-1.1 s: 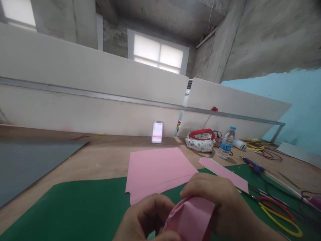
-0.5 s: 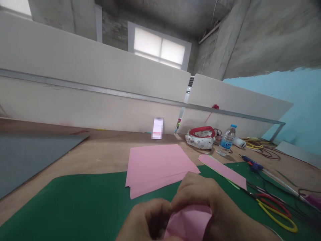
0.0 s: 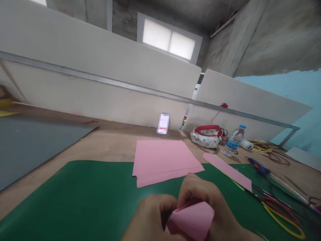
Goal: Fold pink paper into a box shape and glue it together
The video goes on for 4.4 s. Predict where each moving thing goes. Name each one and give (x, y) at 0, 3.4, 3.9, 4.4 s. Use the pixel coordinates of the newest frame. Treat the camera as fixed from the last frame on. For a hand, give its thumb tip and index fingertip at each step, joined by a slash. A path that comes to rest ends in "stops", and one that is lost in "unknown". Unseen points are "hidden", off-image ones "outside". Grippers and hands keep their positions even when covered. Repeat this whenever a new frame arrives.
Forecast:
folded pink paper box: (191, 221) (191, 205) (181, 208) (174, 211)
right hand: (175, 236)/(185, 215) (185, 207)/(187, 210) (211, 162)/(183, 160) (187, 209)/(188, 204)

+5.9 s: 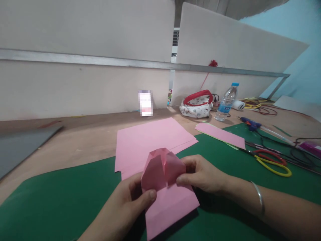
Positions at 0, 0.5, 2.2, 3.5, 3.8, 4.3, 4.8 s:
folded pink paper box: (168, 193) (169, 198) (168, 208) (169, 219) (170, 214) (164, 204) (165, 217)
right hand: (178, 186)/(173, 182) (176, 192)/(174, 189) (178, 189)/(177, 193) (183, 196)/(186, 199) (183, 189)/(184, 199) (176, 185)/(177, 189) (175, 189)/(176, 195)

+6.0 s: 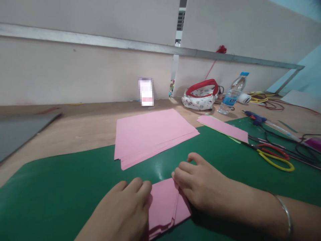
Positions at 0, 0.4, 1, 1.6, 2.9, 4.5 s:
folded pink paper box: (166, 206) (164, 206) (163, 207) (168, 213) (168, 204) (163, 167)
right hand: (178, 184)/(183, 190) (181, 190)/(184, 194) (185, 184)/(184, 186) (187, 196)/(177, 196) (182, 180)/(168, 169) (187, 164)/(177, 144)

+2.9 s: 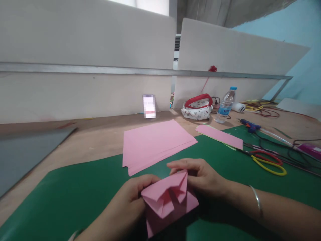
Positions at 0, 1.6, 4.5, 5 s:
folded pink paper box: (168, 201) (164, 170) (165, 183) (173, 187)
left hand: (164, 197)/(166, 199) (153, 176)/(158, 171) unknown
right hand: (179, 181)/(168, 172) (183, 167)/(176, 151) (185, 174)/(173, 163) (185, 172)/(177, 176)

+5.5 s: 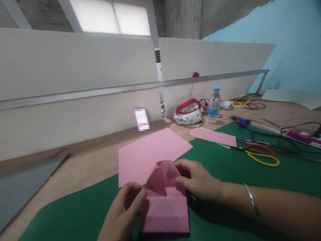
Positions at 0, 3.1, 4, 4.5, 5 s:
folded pink paper box: (166, 199) (170, 202) (176, 211) (174, 212) (173, 213)
blue hot glue gun: (241, 121) hidden (217, 152) (204, 173) (188, 198)
left hand: (151, 189)/(148, 194) (164, 223)/(170, 202) (163, 224)/outside unknown

